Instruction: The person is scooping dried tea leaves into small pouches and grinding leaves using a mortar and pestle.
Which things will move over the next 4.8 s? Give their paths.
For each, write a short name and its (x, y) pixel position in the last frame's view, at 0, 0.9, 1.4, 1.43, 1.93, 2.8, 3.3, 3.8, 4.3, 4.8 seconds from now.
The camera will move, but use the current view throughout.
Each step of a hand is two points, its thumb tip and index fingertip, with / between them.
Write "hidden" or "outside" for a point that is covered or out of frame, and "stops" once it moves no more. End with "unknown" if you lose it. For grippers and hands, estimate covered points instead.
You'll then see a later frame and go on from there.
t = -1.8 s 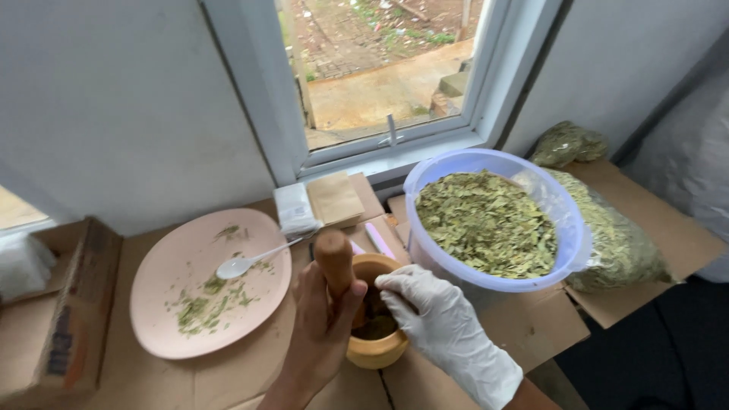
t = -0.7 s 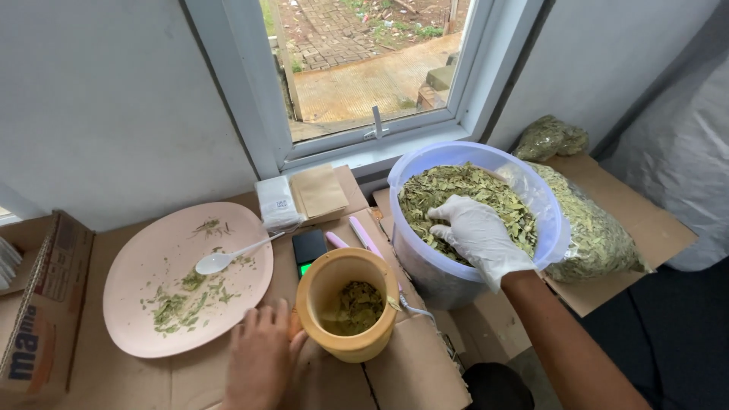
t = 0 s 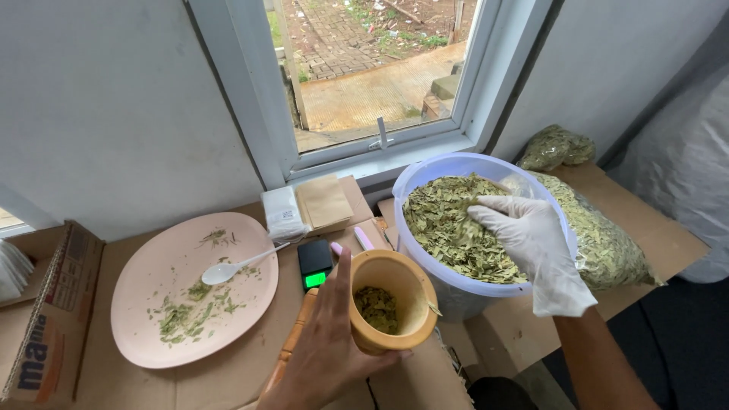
wooden mortar: (385, 302) (374, 304) (368, 307) (369, 308) (364, 312) (368, 314) (359, 315) (358, 315) (356, 303) (357, 297)
handful of dried leaves: hidden hidden hidden hidden hidden (455, 214) (360, 306) hidden hidden hidden
left hand: (407, 352)/(344, 247) (393, 357)/(323, 251) (391, 361)/(318, 257) (391, 361)/(318, 258) (381, 370)/(326, 263) (383, 370)/(327, 263) (386, 372)/(327, 266) (377, 371)/(327, 267) (371, 361)/(309, 252) (375, 358)/(312, 250)
right hand: (469, 212)/(471, 202) (420, 310)/(420, 289) (407, 294)/(392, 276) (403, 300)/(386, 282) (423, 223)/(416, 201) (460, 214)/(453, 204) (376, 324)/(369, 307) (360, 333)/(355, 333) (443, 232)/(451, 212) (444, 233)/(441, 229)

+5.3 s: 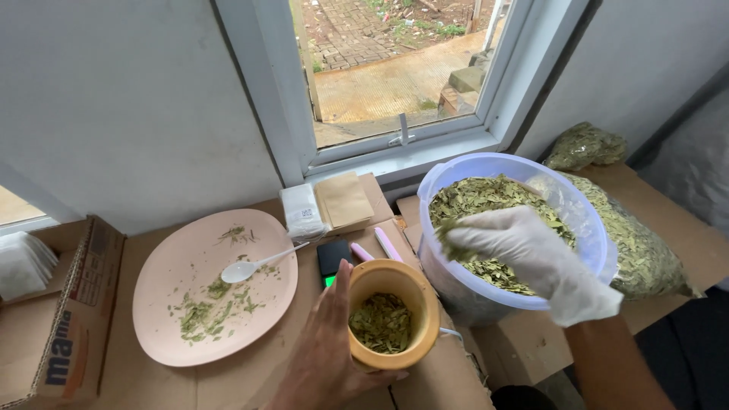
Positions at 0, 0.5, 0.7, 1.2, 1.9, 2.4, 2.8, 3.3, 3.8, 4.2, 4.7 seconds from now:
wooden mortar: (388, 314) (382, 324) (390, 328) (392, 310) (395, 311) (399, 311) (397, 319) (389, 326) (388, 327) (386, 329) (383, 322)
handful of dried leaves: (451, 239) (375, 311) hidden hidden hidden hidden hidden hidden hidden hidden hidden
handful of dried leaves: hidden hidden hidden hidden (500, 216) (522, 193) (402, 285) hidden hidden hidden hidden
left hand: (405, 375)/(345, 268) (410, 376)/(345, 275) (404, 378)/(350, 280) (405, 369)/(346, 260) (405, 367)/(367, 258) (409, 369)/(370, 260) (409, 376)/(363, 265) (408, 377)/(363, 274) (410, 380)/(363, 277) (406, 380)/(360, 277) (399, 374)/(348, 274)
right hand: (453, 241)/(442, 235) (393, 320)/(389, 314) (384, 352)/(379, 344) (506, 220)/(510, 218) (499, 222)/(491, 211) (510, 201)/(504, 193) (395, 295)/(388, 280) (388, 337)/(380, 325) (387, 341)/(373, 323) (387, 316)/(380, 307) (365, 331)/(361, 329)

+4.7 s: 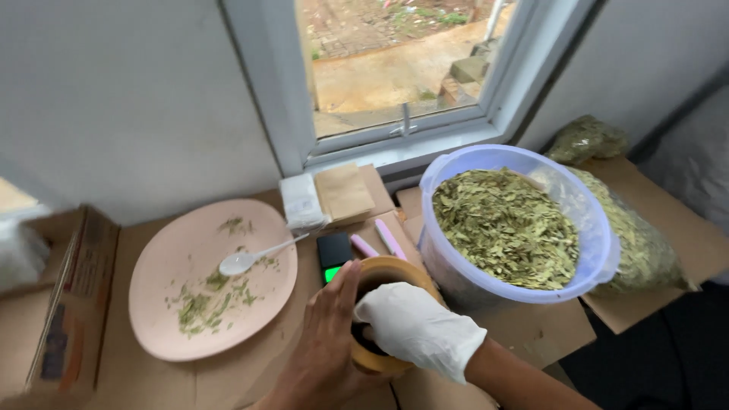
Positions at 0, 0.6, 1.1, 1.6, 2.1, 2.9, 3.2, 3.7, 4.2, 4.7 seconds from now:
wooden mortar: (385, 319) (382, 312) (392, 314) (392, 317) (374, 327) (371, 342) (283, 374) outside outside outside
wooden pestle: hidden hidden hidden hidden hidden (301, 333) (187, 342) (117, 363) (157, 409) (118, 406)
left hand: (399, 372)/(351, 270) (395, 368)/(349, 264) (401, 368)/(358, 268) (407, 371)/(366, 268) (399, 374)/(351, 270) (308, 355)/(294, 346) (198, 375)/(184, 341) outside/(73, 355) outside/(128, 344) outside/(94, 357)
right hand: (365, 328)/(360, 325) (456, 239)/(454, 221) (501, 215)/(495, 206) (470, 230)/(470, 213) (373, 321)/(388, 323) (384, 378)/(392, 359) outside/(310, 404) outside/(187, 330) (139, 384)/(150, 354) (112, 354)/(122, 405)

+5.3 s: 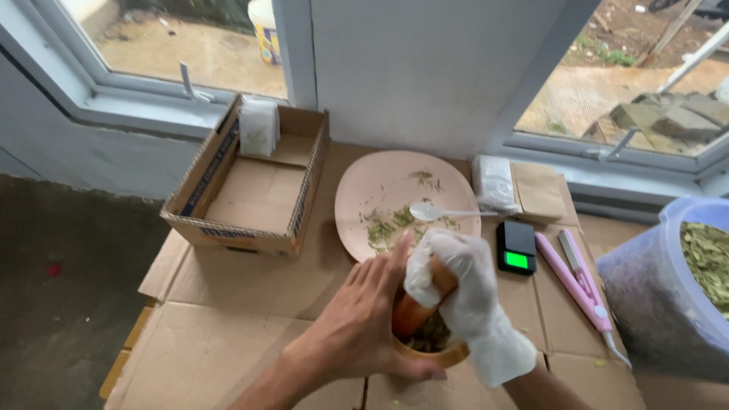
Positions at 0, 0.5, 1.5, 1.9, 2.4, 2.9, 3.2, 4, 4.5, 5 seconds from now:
wooden pestle: (420, 302) (449, 305) (421, 296) (428, 299) (445, 297) (467, 296) (448, 302) (453, 312) (439, 305) (433, 314)
right hand: (431, 249)/(426, 289) (425, 292)/(431, 320) (428, 265)/(426, 301) (414, 276)/(415, 304) (446, 263)/(440, 301) (473, 262)/(460, 294) (451, 268)/(443, 303) (462, 257)/(454, 305) (442, 250)/(439, 293) (427, 267)/(428, 310)

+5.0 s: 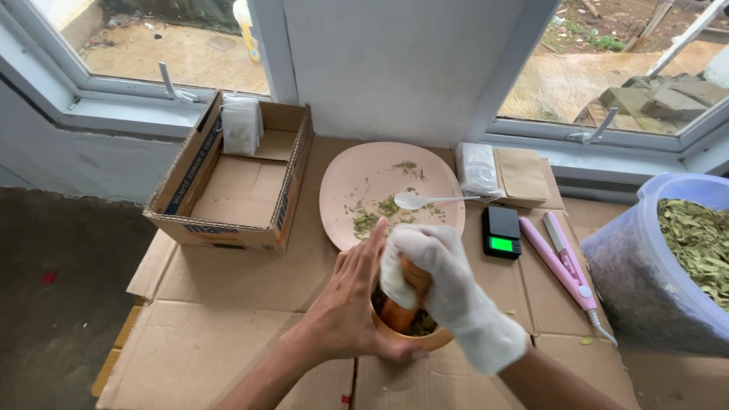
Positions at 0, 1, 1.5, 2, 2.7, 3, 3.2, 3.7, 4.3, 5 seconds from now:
wooden pestle: (407, 293) (423, 294) (433, 296) (445, 296) (435, 271) (420, 295) (437, 281) (442, 281) (431, 286) (440, 270)
right hand: (400, 247)/(402, 290) (421, 238)/(416, 283) (422, 255)/(425, 297) (448, 243)/(448, 283) (430, 248)/(418, 278) (420, 243)/(415, 283) (444, 238)/(438, 274) (452, 215)/(449, 263) (421, 237)/(428, 279) (438, 245)/(437, 273)

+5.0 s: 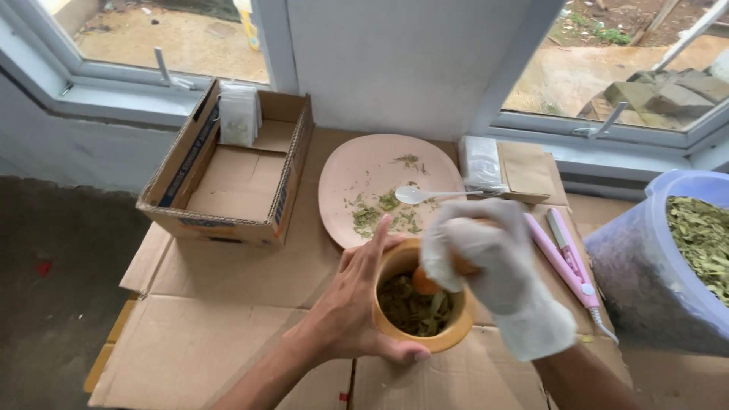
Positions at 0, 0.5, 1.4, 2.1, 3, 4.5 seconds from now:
wooden pestle: (444, 268) (436, 267) (420, 280) (440, 262) (430, 296) (456, 306)
right hand: (442, 242)/(442, 272) (443, 229)/(432, 271) (421, 213)/(417, 254) (467, 223)/(441, 260) (431, 247)/(425, 292) (470, 261)/(461, 305)

